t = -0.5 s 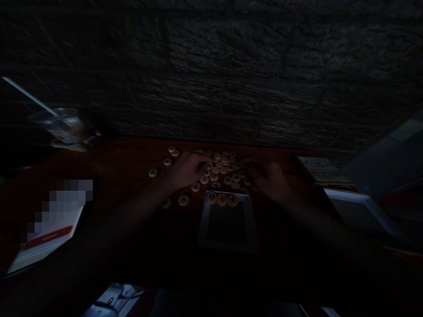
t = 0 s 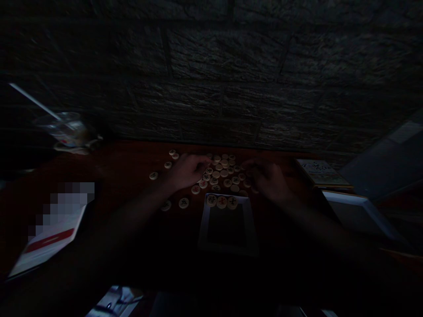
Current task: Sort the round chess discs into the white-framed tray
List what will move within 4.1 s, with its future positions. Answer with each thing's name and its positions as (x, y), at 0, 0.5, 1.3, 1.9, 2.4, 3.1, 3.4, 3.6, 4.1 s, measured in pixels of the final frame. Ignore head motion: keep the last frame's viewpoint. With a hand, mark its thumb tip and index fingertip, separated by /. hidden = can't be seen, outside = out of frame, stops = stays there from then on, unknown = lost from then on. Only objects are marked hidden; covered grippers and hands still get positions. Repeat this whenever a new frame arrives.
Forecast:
round wooden chess disc with red character: hidden hidden hidden (194, 170) (194, 170) (193, 166) (198, 153) (211, 155) (246, 158)
left hand: (206, 165)/(214, 164) (206, 167)/(216, 166) (195, 152)/(202, 151) (191, 149)/(194, 150) (180, 143)/(185, 144) (201, 165)/(202, 166) (203, 156)/(203, 155) (216, 156)/(221, 156) (251, 160)/(250, 160)
right hand: (249, 167)/(242, 167) (248, 166)/(241, 168) (262, 159)/(256, 158) (240, 175)/(230, 173) (238, 180)/(226, 175) (236, 177)/(227, 172) (237, 176)/(228, 172) (241, 171)/(233, 167) (247, 159)/(244, 163)

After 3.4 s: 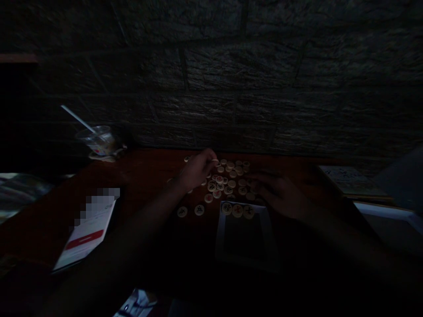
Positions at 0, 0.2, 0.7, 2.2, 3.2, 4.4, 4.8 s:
round wooden chess disc with red character: (215, 162) (229, 165) (266, 167) (262, 175) (264, 177) (261, 175) (264, 177)
left hand: (217, 163)/(217, 162) (230, 164)/(235, 163) (268, 168)/(266, 168) (261, 177)/(262, 173) (265, 184)/(266, 172) (265, 177)/(262, 169) (266, 182)/(264, 173)
right hand: (253, 184)/(243, 179) (257, 179)/(248, 175) (264, 166)/(260, 171) (257, 173)/(255, 178) (255, 176)/(258, 177) (256, 173)/(256, 174) (255, 175)/(259, 177)

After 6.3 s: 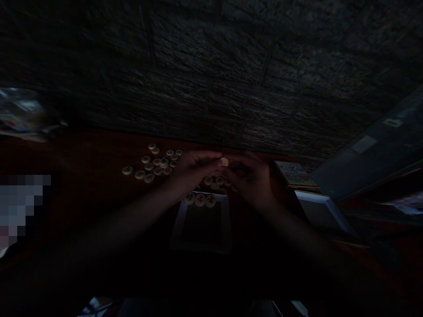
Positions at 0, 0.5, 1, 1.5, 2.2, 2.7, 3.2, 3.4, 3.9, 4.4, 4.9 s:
left hand: (227, 162)/(226, 156) (228, 166)/(231, 158) (220, 164)/(224, 158) (225, 173)/(224, 159) (224, 175)/(225, 162) (223, 168)/(222, 158) (220, 165)/(223, 159) (222, 168)/(223, 162) (218, 170)/(218, 180) (216, 170)/(216, 181) (210, 163)/(213, 171)
right hand: (222, 169)/(223, 160) (222, 163)/(223, 164) (217, 167)/(218, 165) (219, 167)/(219, 164) (217, 168)/(220, 168) (217, 174)/(218, 164) (219, 175)/(214, 162) (220, 175)/(214, 168) (227, 203)/(220, 200) (226, 204)/(218, 205) (229, 204)/(220, 213)

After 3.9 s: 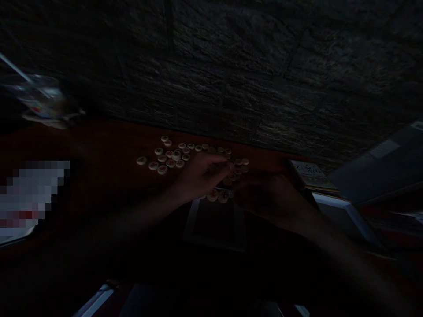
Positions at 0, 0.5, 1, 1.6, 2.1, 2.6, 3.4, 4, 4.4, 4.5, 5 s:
left hand: (233, 166)/(232, 176) (231, 165)/(230, 177) (225, 158)/(228, 166) (186, 122)/(191, 133) (165, 124)/(160, 132) (175, 135)/(165, 143) (200, 160)/(207, 160) (205, 170)/(216, 170) (216, 172)/(219, 172) (217, 170)/(219, 171) (212, 160)/(211, 165)
right hand: (241, 200)/(233, 197) (239, 200)/(230, 201) (242, 202)/(232, 209) (253, 169)/(248, 169) (254, 167)/(249, 163) (258, 149)/(254, 145) (248, 167)/(238, 164) (248, 177)/(238, 177) (248, 170)/(240, 172) (249, 170)/(243, 173) (250, 168)/(238, 162)

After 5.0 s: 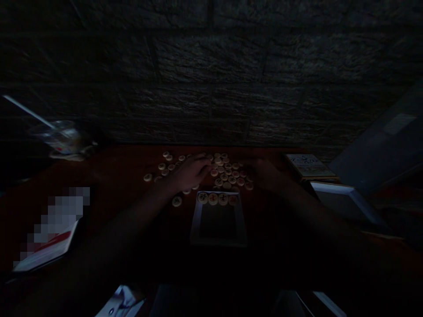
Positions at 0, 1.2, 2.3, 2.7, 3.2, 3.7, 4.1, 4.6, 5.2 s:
left hand: (210, 166)/(210, 172) (229, 175)/(232, 162) (232, 176)/(232, 163) (230, 169)/(230, 162) (232, 172)/(233, 165) (234, 178)/(235, 163) (232, 172)/(232, 161) (232, 167)/(232, 161) (234, 172)/(234, 160)
right hand: (248, 168)/(236, 165) (225, 171)/(225, 170) (226, 168)/(227, 163) (227, 172)/(227, 163) (227, 170)/(229, 168) (226, 170)/(228, 167) (226, 171)/(225, 164) (226, 171)/(228, 167) (230, 163)/(228, 165)

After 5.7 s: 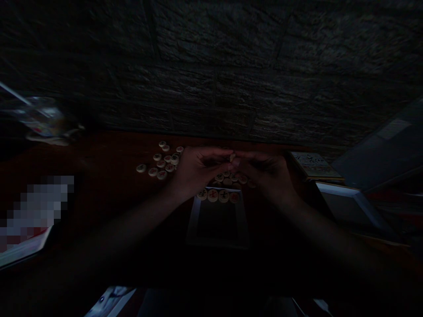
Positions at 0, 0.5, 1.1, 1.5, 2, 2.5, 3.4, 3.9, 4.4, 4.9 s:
left hand: (238, 167)/(236, 153) (235, 168)/(235, 155) (235, 164)/(236, 153) (236, 158)/(235, 155) (241, 171)/(237, 163) (235, 158)/(232, 159) (238, 160)/(234, 157) (240, 166)/(236, 159) (236, 159)/(237, 158) (238, 166)/(237, 163)
right hand: (233, 162)/(232, 155) (234, 161)/(229, 155) (237, 157)/(232, 153) (234, 160)/(233, 156) (233, 162)/(237, 161) (232, 168)/(234, 158) (235, 159)/(234, 156) (232, 166)/(235, 159) (231, 171)/(231, 159) (234, 174)/(229, 165)

